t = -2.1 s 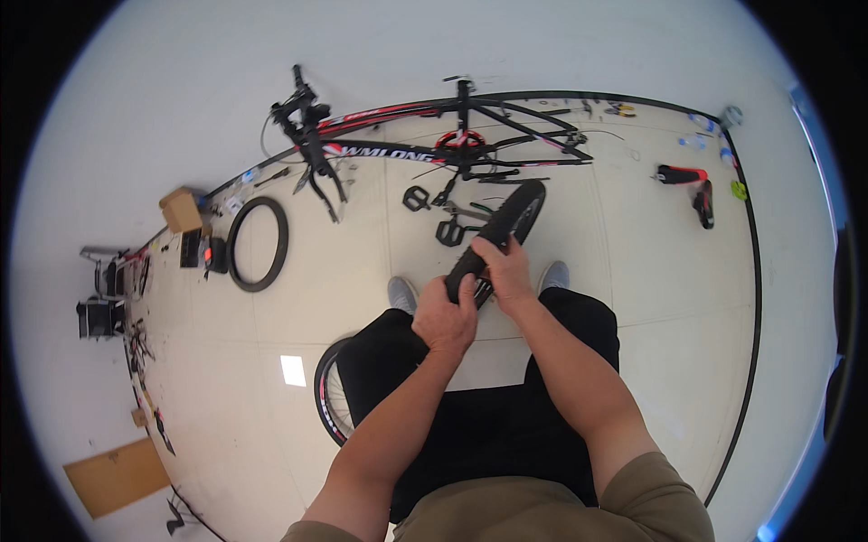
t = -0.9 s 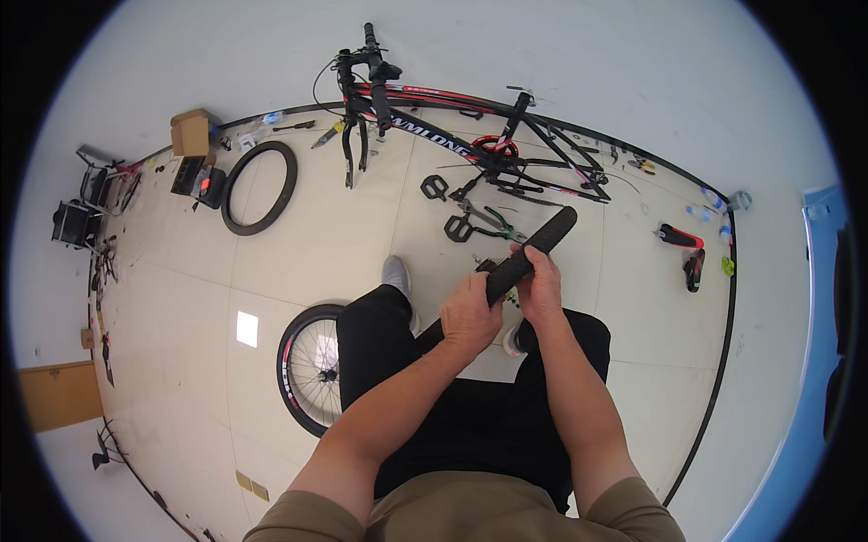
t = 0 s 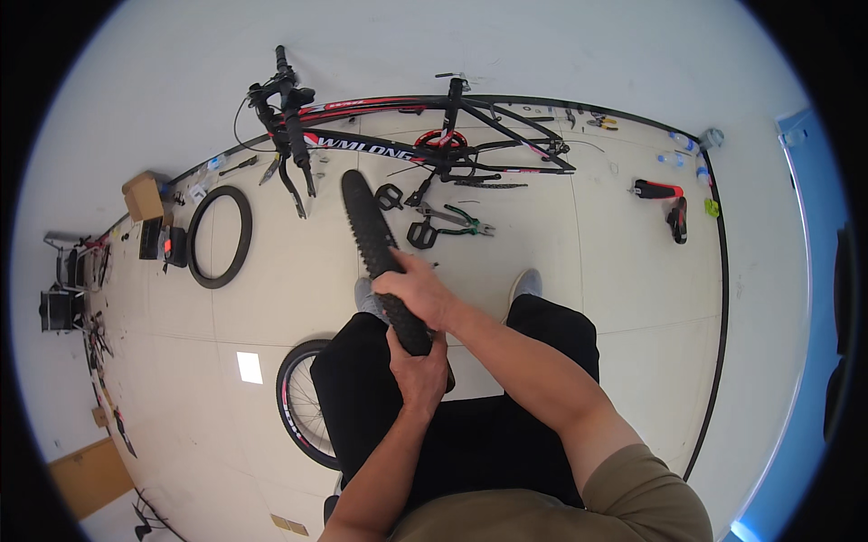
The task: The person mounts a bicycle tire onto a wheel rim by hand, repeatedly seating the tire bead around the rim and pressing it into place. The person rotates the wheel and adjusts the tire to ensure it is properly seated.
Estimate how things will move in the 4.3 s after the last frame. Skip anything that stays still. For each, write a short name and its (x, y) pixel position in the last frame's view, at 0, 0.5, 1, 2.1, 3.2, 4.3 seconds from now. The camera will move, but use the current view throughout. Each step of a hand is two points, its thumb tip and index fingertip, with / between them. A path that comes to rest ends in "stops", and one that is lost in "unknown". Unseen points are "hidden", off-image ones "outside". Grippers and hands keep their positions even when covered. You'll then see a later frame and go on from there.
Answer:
bicycle wheel with black knobby tire: (385, 268) (422, 258) (426, 261) (413, 270) (425, 282) (421, 276)
left hand: (437, 327)/(412, 319) (442, 308)/(428, 301) (403, 300)/(375, 281) (375, 234)/(360, 254) (390, 227)/(399, 242) (382, 233)/(393, 242)
right hand: (377, 282)/(371, 269) (393, 252)/(397, 233) (380, 269)/(393, 225) (381, 303)/(379, 292) (407, 239)/(403, 243) (391, 238)/(390, 249)

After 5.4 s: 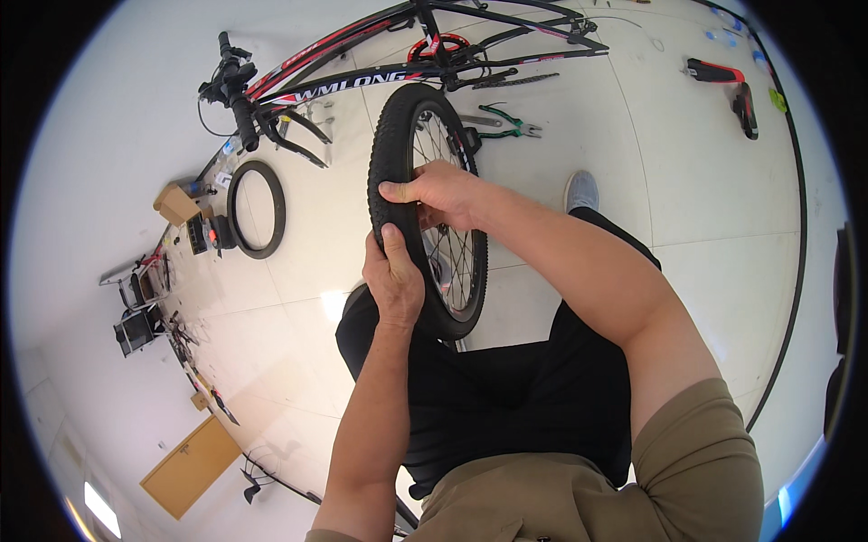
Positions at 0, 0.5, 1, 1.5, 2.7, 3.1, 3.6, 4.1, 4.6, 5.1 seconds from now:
left hand: (387, 223)/(402, 227) (386, 223)/(406, 232) (398, 216)/(427, 216) (390, 222)/(417, 224) (397, 248)/(411, 238) (367, 251)/(395, 249) (377, 249)/(397, 243) (381, 248)/(401, 244) (369, 255)/(389, 245) (361, 255)/(383, 249)
right hand: (380, 189)/(385, 196) (382, 187)/(386, 195) (398, 182)/(403, 190) (394, 191)/(408, 198) (384, 230)/(403, 225) (396, 216)/(413, 214) (409, 240)/(408, 243) (404, 243)/(408, 248) (401, 248)/(403, 253) (380, 251)/(394, 253)

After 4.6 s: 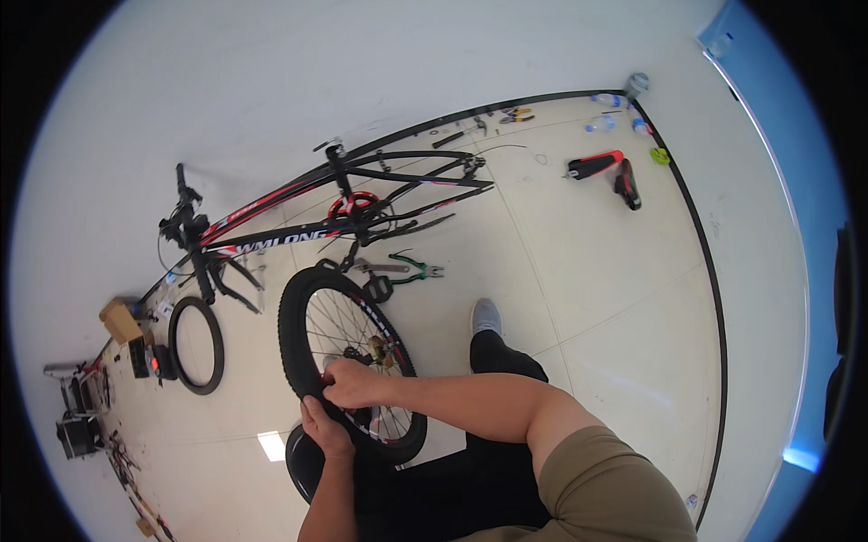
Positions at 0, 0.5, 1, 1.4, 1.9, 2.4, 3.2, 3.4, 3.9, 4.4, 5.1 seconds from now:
right hand: (331, 391)/(333, 395) (314, 395)/(326, 395) (314, 390)/(325, 393) (315, 392)/(325, 390) (310, 390)/(321, 384) (309, 392)/(320, 384) (316, 402)/(320, 384) (318, 401)/(319, 386) (310, 394)/(323, 384) (310, 393)/(321, 383) (333, 399)/(331, 388)

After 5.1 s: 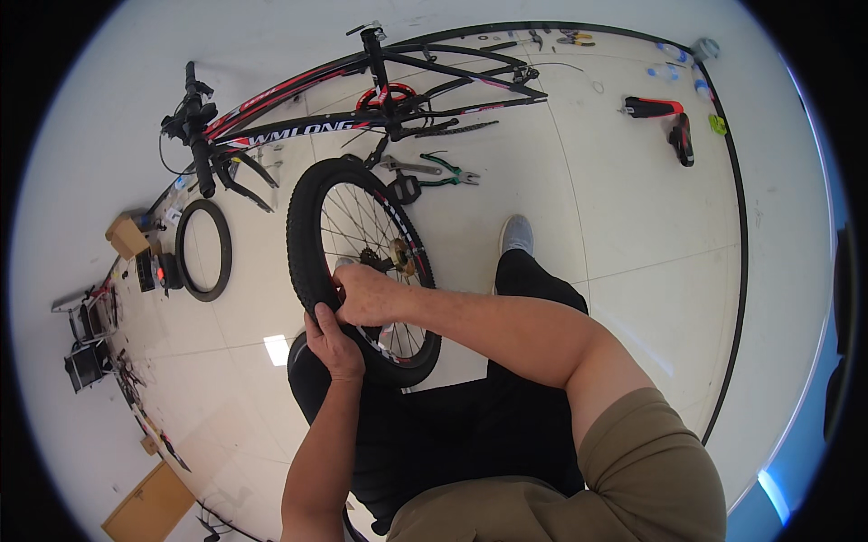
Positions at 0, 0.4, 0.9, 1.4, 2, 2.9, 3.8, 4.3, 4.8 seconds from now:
bicycle wheel with black knobby tire: (362, 268) (364, 269) (365, 268) (364, 270) (352, 270) (358, 269) (375, 244) (370, 249) (366, 244)
left hand: (317, 306)/(327, 294) (314, 306)/(324, 294) (313, 307)/(323, 297) (317, 307)/(327, 296) (335, 300)/(336, 292) (367, 288)/(352, 280) (410, 270)/(381, 261) (410, 273)/(375, 261) (394, 268)/(362, 254)
right hand: (345, 308)/(344, 294) (342, 318)/(341, 295) (338, 318)/(341, 293) (339, 317)/(339, 293) (346, 315)/(344, 289) (372, 272)/(368, 260) (465, 326)/(468, 305) (463, 316)/(464, 298) (456, 315)/(458, 298)

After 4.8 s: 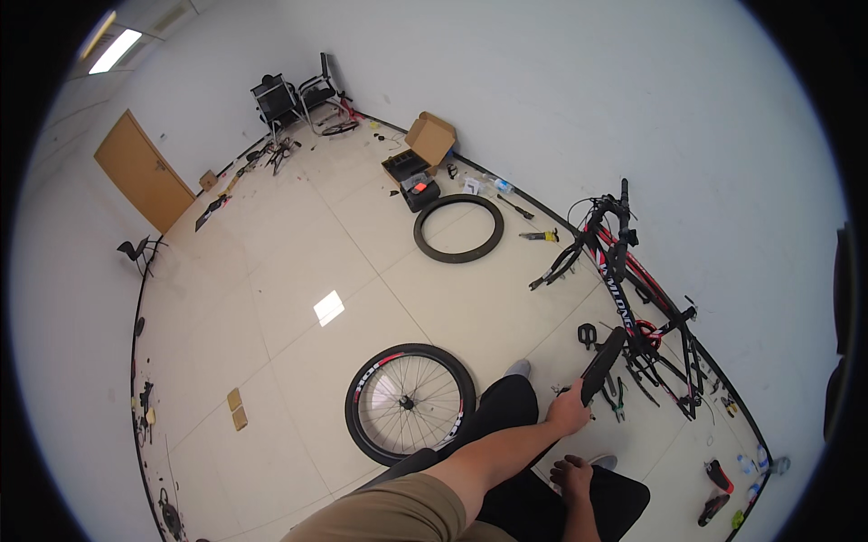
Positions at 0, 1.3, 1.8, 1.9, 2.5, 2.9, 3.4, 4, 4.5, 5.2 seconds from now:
bicycle wheel with black knobby tire: (591, 382) (612, 415) (602, 407) (601, 406) (597, 408) (594, 408) (591, 410) (587, 412) (586, 405) (579, 393)
left hand: (586, 407)/(580, 383) (603, 420)/(619, 409) (592, 411)/(610, 385) (591, 412)/(605, 386) (597, 395)/(585, 388) (602, 400)/(592, 392) (609, 412)/(595, 400) (597, 416)/(583, 405) (601, 390)/(599, 388) (572, 347)/(560, 358)
right hand: (562, 462)/(565, 456) (633, 443)/(651, 433) (609, 420)/(628, 409) (609, 420)/(626, 412) (613, 402)/(617, 418) (617, 403)/(623, 417) (622, 415)/(631, 418) (615, 407)/(619, 426) (603, 394)/(607, 412) (605, 412)/(618, 404)

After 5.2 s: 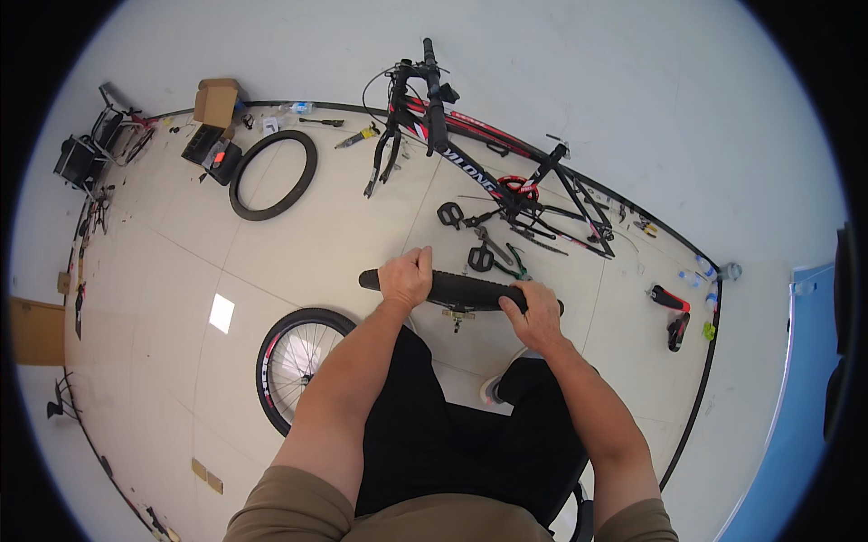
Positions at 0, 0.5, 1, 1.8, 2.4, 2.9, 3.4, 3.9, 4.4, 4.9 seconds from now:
bicycle wheel with black knobby tire: (461, 294) (458, 289) (482, 295) (487, 305) (484, 314) stops
left hand: (427, 248)/(422, 263) (411, 242)/(409, 260) (437, 248)/(433, 253) (477, 283)/(467, 278) (480, 290)/(470, 283) (475, 288)/(458, 260) (280, 281)/(299, 269) (321, 289)/(339, 277) (374, 292)/(389, 279) (488, 321)/(488, 280)
right hand: (503, 303)/(514, 286) (488, 286)/(505, 288) (510, 289)/(525, 285) (519, 313)/(538, 285) stops

